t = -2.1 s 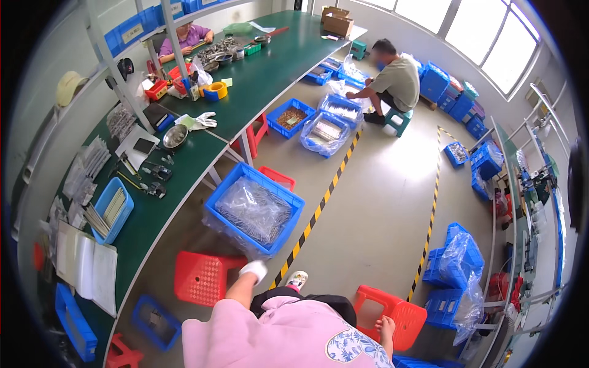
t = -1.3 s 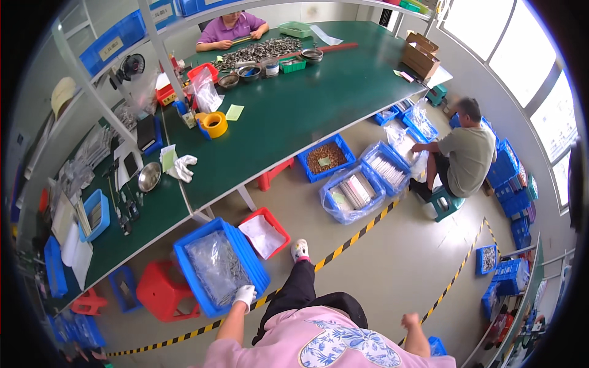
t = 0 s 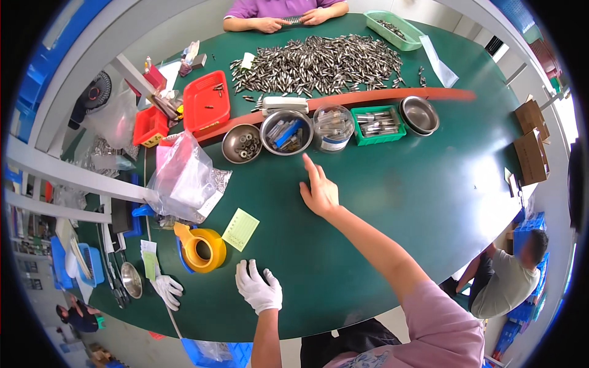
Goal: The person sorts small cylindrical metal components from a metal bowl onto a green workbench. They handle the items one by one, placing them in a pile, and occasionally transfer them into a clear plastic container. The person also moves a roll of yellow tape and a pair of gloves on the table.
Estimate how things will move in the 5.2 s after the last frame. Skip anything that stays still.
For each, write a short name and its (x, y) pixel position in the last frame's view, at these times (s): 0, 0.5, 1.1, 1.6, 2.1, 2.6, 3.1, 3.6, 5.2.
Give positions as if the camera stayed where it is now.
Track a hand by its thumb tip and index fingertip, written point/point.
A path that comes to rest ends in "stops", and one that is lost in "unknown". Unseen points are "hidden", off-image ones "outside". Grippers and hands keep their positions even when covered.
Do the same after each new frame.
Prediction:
steel bowl of small tubes: (286, 132) (301, 185) (322, 244) stops
slim blue plastic case: (287, 133) (287, 133) (360, 207) (365, 242) (359, 256) stops
right hand: (305, 184)/(305, 158) (318, 221)/(313, 206) (367, 222)/(369, 215) (368, 246)/(370, 239) (353, 261)/(362, 248) (327, 255)/(332, 242) (336, 254)/(338, 247) (338, 235)/(331, 223) (350, 257)/(346, 249)

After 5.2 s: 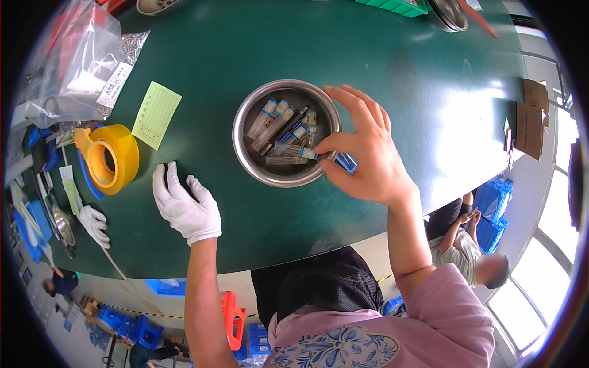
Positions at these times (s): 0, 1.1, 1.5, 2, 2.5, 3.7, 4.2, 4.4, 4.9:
slim blue plastic case: (344, 161) hidden hidden hidden hidden hidden hidden (343, 160) (273, 132)
right hand: (332, 161)/(326, 147) (295, 174)/(305, 146) (278, 189)/(294, 159) (272, 182)/(286, 146) (269, 171)/(278, 126) (287, 174)/(291, 146) (313, 174)/(315, 136) (341, 165)/(345, 136) (289, 163)/(288, 130)

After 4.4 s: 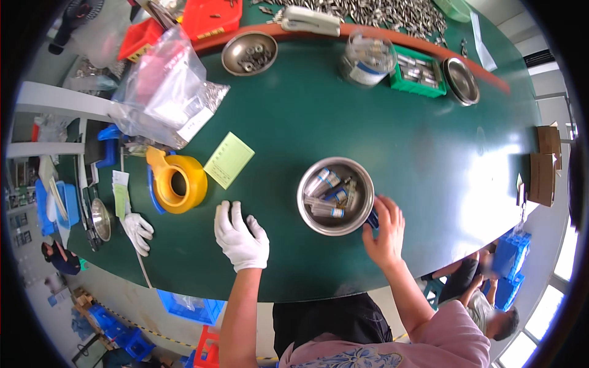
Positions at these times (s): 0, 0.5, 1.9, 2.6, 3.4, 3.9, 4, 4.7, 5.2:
slim blue plastic case: (372, 219) (323, 192) (310, 70) (310, 70) (310, 70) (310, 70) (310, 70) (310, 70) hidden
clear plastic jar: (367, 60) (367, 60) (311, 228) (293, 258) stops
bunch of small clear capped tubes: hidden hidden hidden hidden (283, 251) (286, 243) (288, 244) (288, 251) (283, 280)
left hand: (248, 218)/(236, 202) (249, 218)/(236, 203) (247, 213)/(235, 199) (250, 214)/(241, 200) (249, 231)/(249, 221) (269, 252)/(272, 238) (280, 254)/(281, 240) (297, 255)/(289, 242) (225, 260)/(232, 259)
right hand: (370, 223)/(375, 200) (332, 217)/(336, 192) (326, 258)/(325, 253) (295, 275)/(305, 250) (291, 257)/(297, 253) (293, 255)/(295, 249) (295, 255)/(295, 248) (293, 259)/(287, 257) (317, 269)/(317, 258)

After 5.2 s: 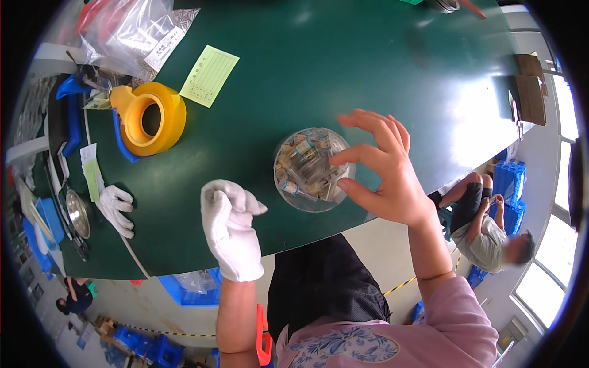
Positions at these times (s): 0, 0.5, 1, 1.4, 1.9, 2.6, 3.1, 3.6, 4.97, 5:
bunch of small clear capped tubes: (308, 202) (308, 242) (277, 231) (276, 230) (276, 230) (277, 229) (279, 230) (287, 237) (306, 236) (307, 236)
left hand: (223, 194)/(232, 192) (283, 234)/(307, 219) (283, 226)/(295, 217) (284, 226)/(295, 217) (283, 224)/(295, 217) (279, 226)/(292, 217) (291, 227)/(303, 213) (297, 229)/(302, 220) (332, 233)/(323, 226) (333, 234)/(325, 226)
right hand: (348, 178)/(346, 161) (327, 248)/(330, 232) (322, 191)/(306, 184) (325, 189)/(314, 183) (326, 191)/(329, 182) (349, 191)/(342, 159) (345, 214)/(342, 187) (330, 240)/(329, 224) (348, 218)/(333, 207) (348, 219)/(332, 206)

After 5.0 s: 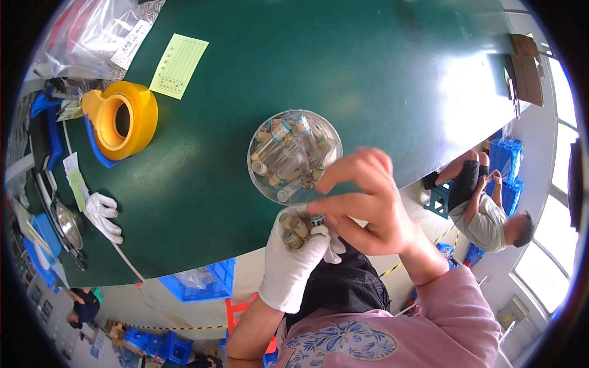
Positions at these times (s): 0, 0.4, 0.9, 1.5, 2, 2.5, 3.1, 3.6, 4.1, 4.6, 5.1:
bunch of small clear capped tubes: (295, 229) (293, 232) (288, 230) (283, 235) (283, 237) (281, 234) (280, 230) (273, 234) (267, 230) (266, 235) (264, 237)
left hand: (324, 226)/(315, 217) (322, 233)/(315, 216) (312, 220)/(313, 215) (305, 231)/(303, 221) (307, 233)/(298, 217) (308, 231)/(299, 226) (311, 220)/(299, 213) (305, 231)/(292, 216) (295, 225)/(285, 209) (293, 229)/(279, 212) (289, 228)/(274, 216)
right hand: (339, 210)/(320, 197) (336, 170)/(308, 146) (339, 191)/(342, 182) (318, 175)/(313, 167) (320, 257)/(321, 251) (343, 172)/(341, 157) (342, 217)/(348, 203) (331, 178)/(324, 163) (336, 183)/(335, 171) (323, 237)/(318, 235) (325, 158)/(325, 143)

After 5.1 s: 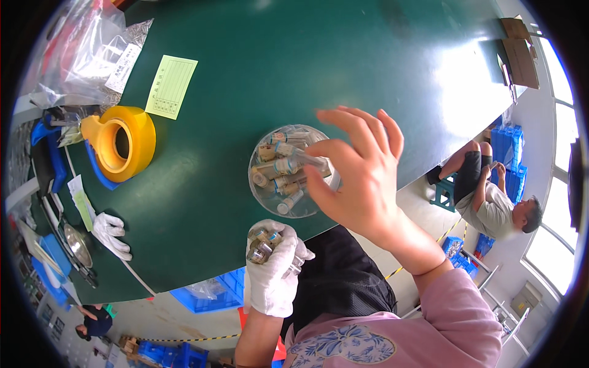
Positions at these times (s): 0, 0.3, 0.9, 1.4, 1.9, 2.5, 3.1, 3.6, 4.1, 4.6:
clear plastic jar: (294, 171) (294, 171) (294, 171) (294, 171) (294, 171) (294, 171) (248, 138) (193, 153) (192, 146) (199, 125)
bunch of small clear capped tubes: (266, 247) (269, 246) (270, 245) (270, 247) (262, 231) (194, 210) (196, 169) (191, 171) (170, 183) (170, 183)
clear tube with white cap and blue label: (299, 155) (320, 158) (332, 139) (347, 127) (297, 183) hidden hidden hidden hidden hidden
left hand: (290, 237)/(275, 226) (291, 234)/(278, 225) (292, 231)/(278, 225) (298, 237)/(282, 225) (275, 223)/(263, 214) (196, 202)/(171, 196) (220, 167)/(167, 156) (218, 175)/(167, 163) (211, 131)/(203, 122) (203, 120)/(200, 118)
right hand: (319, 166)/(317, 152) (335, 164)/(338, 158) (344, 151)/(349, 140) (361, 141)/(360, 122) (308, 192)/(303, 179) (320, 208)/(344, 163) (290, 142)/(266, 86) (260, 128)/(189, 116) (252, 127)/(188, 102) (259, 120)/(204, 74)

